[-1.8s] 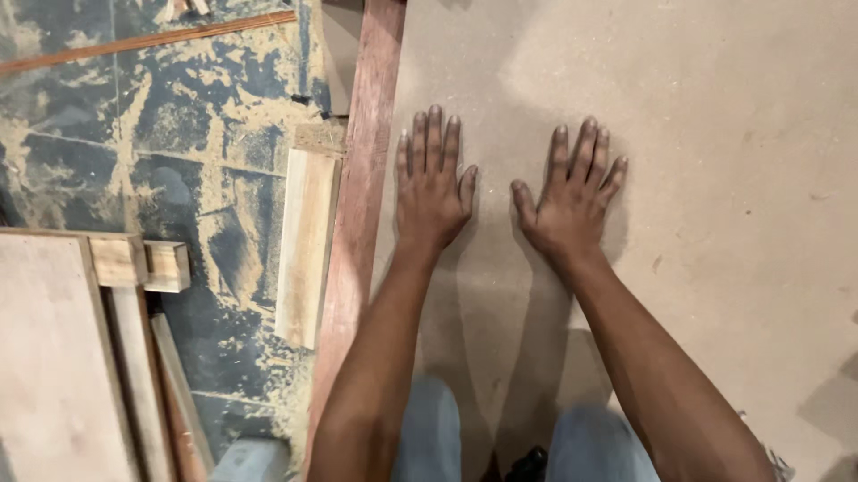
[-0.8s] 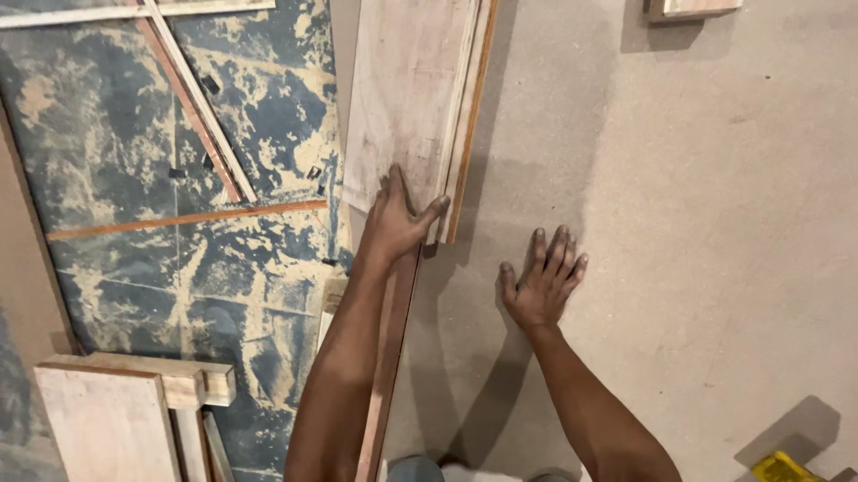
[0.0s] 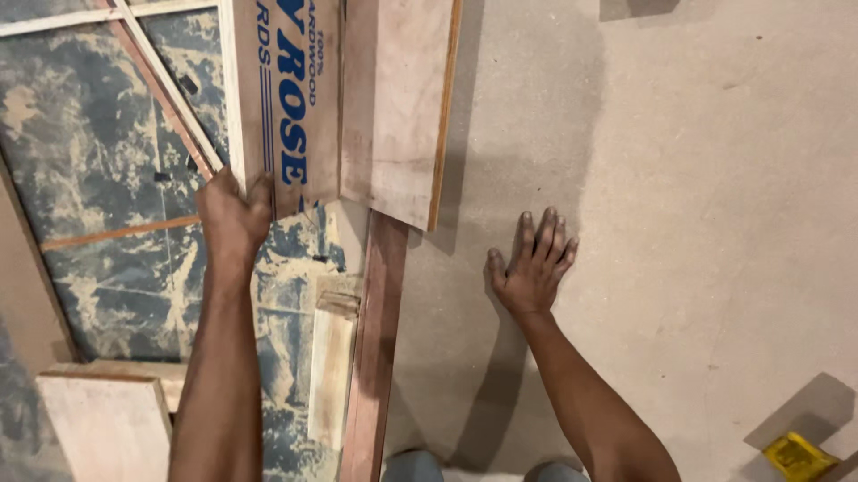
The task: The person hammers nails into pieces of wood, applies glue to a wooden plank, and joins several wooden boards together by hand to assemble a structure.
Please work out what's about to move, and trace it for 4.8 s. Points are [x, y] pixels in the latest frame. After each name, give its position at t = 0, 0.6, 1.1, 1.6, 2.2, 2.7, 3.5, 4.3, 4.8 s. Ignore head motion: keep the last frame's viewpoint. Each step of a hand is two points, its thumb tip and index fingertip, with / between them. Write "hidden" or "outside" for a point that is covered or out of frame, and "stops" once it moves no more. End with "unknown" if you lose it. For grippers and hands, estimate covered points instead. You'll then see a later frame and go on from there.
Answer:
wide plywood panel: [286, 100] [265, 370] outside outside outside outside outside outside outside
left hand: [263, 175]/[254, 175] [241, 477]/[224, 448] outside outside outside outside outside outside outside
right hand: [493, 249]/[528, 213] [447, 355]/[467, 300] outside outside outside outside outside outside outside

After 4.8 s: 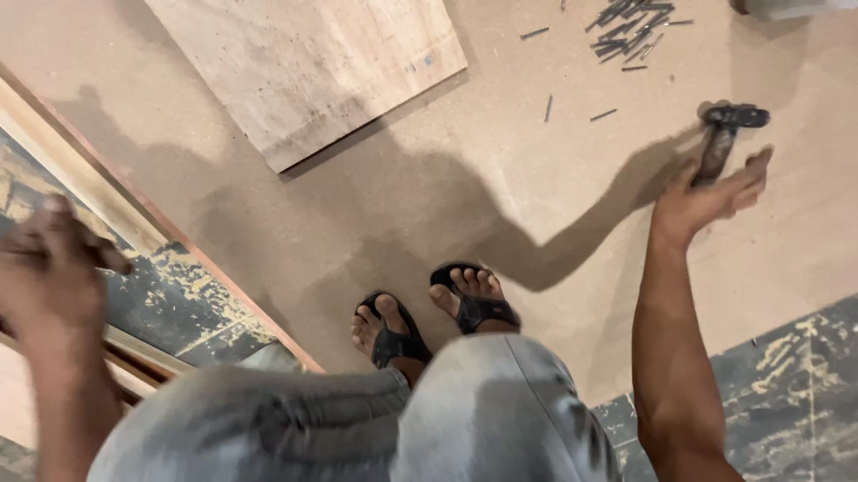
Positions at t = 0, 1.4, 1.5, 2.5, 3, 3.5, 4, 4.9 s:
wooden-handled hammer: [715, 158] [710, 49] stops
long reddish plywood strip: [168, 228] [168, 228] [168, 228] [108, 266] [138, 250] [115, 280] [97, 282] [100, 277]
pale yellow wood block: [74, 167] [74, 167] [74, 167] [74, 167] [74, 167] [105, 204] [137, 204] [200, 160]
left hand: [55, 208]/[94, 250] [244, 236]/[244, 232] [259, 222]/[259, 222] [225, 257]/[215, 263] [232, 255]/[250, 248] [145, 249]/[180, 241] [173, 257]/[191, 254] [199, 182]/[197, 197]
right hand: [692, 173]/[766, 153] outside outside [101, 214]/[44, 179] [146, 214]/[160, 194] [161, 224]/[177, 200] [162, 219]/[174, 198] [184, 215]/[192, 193]

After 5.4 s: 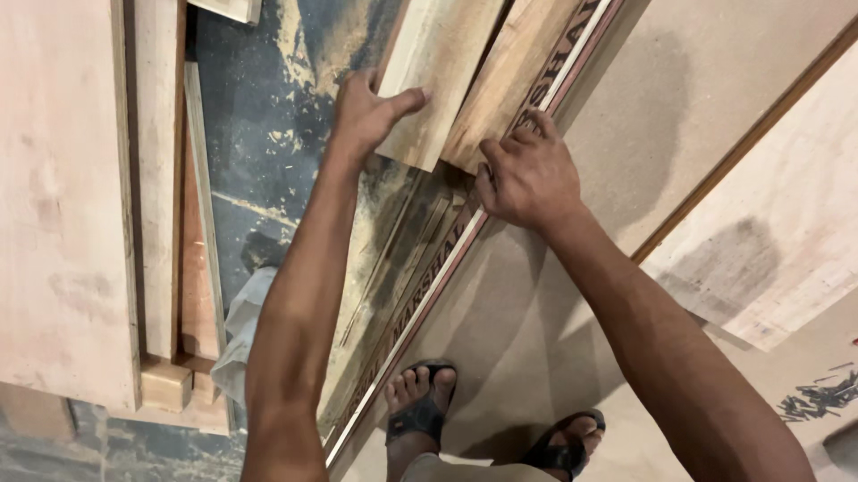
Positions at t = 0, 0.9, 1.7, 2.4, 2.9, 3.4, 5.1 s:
wide plywood panel: [767, 214] [767, 214] [767, 214] [767, 214] outside [827, 195] [827, 195]
long reddish plywood strip: [469, 228] [479, 239] outside stops
pale yellow wood block: [436, 78] [401, 71] [412, 244] [817, 337] [782, 350] stops
orange-brown wood block: [391, 47] [360, 68] [355, 200] [720, 230] [669, 230] [669, 230] outside
left hand: [427, 100]/[402, 83] [393, 137]/[322, 77] [386, 316]/[327, 271] [701, 295]/[783, 259] [764, 202]/[762, 121] [755, 169]/[769, 128] outside
right hand: [480, 173]/[492, 152] [490, 171]/[498, 145] [646, 123]/[665, 65] [805, 317]/outside [816, 224]/outside unknown

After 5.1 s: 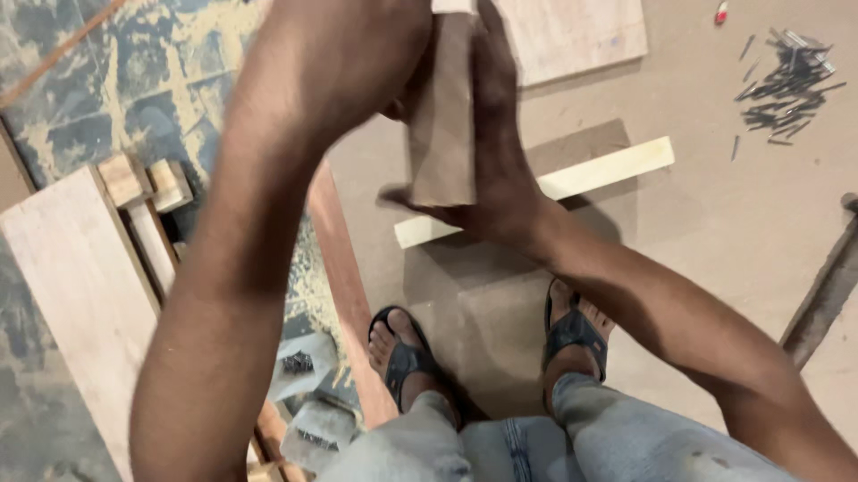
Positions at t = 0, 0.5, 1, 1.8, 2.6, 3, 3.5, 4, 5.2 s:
pale yellow wood block: [550, 187] [550, 187] [550, 187] [507, 160] [397, 133] [643, 75] [603, 101] [513, 134] [495, 118]
orange-brown wood block: [444, 114] [583, 40] [504, 30] [475, 57] stops
left hand: outside [429, 119]/[410, 115] [379, 88]/[372, 72] [402, 211]/[390, 194] [341, 131]/[359, 116] [431, 153]/[428, 131] [468, 200]/[438, 120] [409, 208]/[372, 142] [375, 174]/[357, 152]
right hand: [393, 186]/[480, 33] outside [604, 12]/[607, 13] [621, 121]/[624, 113] [542, 129]/[512, 86] [854, 48]/outside [754, 79]/[696, 38] [678, 85]/[635, 82] [627, 120]/[645, 76]

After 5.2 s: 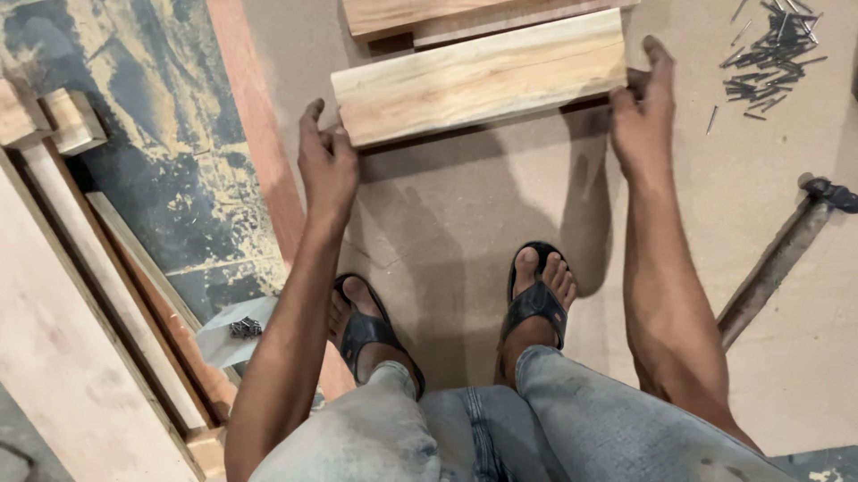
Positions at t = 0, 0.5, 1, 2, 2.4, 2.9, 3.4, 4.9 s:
wide plywood panel: [496, 20] [496, 20] [496, 20] [496, 20] [496, 20] outside outside outside
pale yellow wood block: [480, 78] [490, 82] [473, 124] [499, 131] stops
orange-brown wood block: [422, 13] [422, 13] [422, 13] outside [271, 21] outside outside hidden
left hand: [339, 136]/[319, 107] [318, 115]/[316, 98] [350, 169]/[325, 155] [235, 73]/[243, 86] [203, 127]/[213, 134] [462, 26]/outside outside outside
right hand: [623, 92]/[648, 41] [646, 78]/[654, 45] [621, 122]/[633, 109] [466, 6]/outside outside outside outside outside

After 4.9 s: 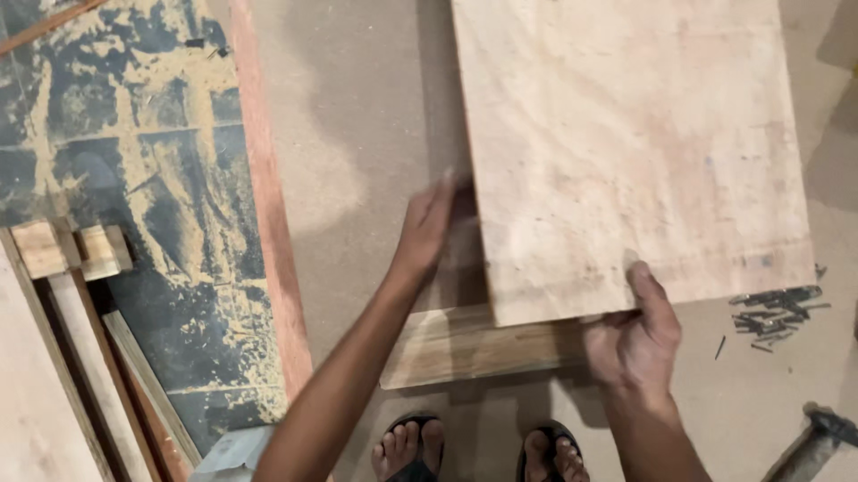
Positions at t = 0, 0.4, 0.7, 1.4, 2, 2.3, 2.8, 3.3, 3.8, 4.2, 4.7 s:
wide plywood panel: [630, 154] [689, 185] [622, 202] [417, 268] [578, 258] [587, 246] [649, 245] [591, 247] [581, 241] [587, 257] [575, 243]
pale yellow wood block: [476, 345] [476, 345] [476, 345] [476, 345] [476, 345] [476, 345] [476, 345] [476, 345] [548, 327] [558, 326] [454, 300]
left hand: [451, 178]/[478, 186] [505, 192]/[515, 177] [397, 259]/[421, 246] [223, 411]/[231, 391] [439, 404]/[428, 384] [480, 384]/[466, 365] [518, 362]/[493, 340] [486, 280]/[456, 267] [443, 353]/[406, 283] [454, 334]/[423, 259] [458, 330]/[430, 252]
right hand: [646, 269]/[625, 262] outside/[802, 158] [659, 310]/[660, 261] outside/[439, 435] [640, 383]/[641, 336] [660, 343]/[642, 336] [739, 323]/[722, 329] [696, 207]/[685, 207] [721, 191]/[718, 217] [712, 204]/[717, 244] [700, 210]/[709, 198]

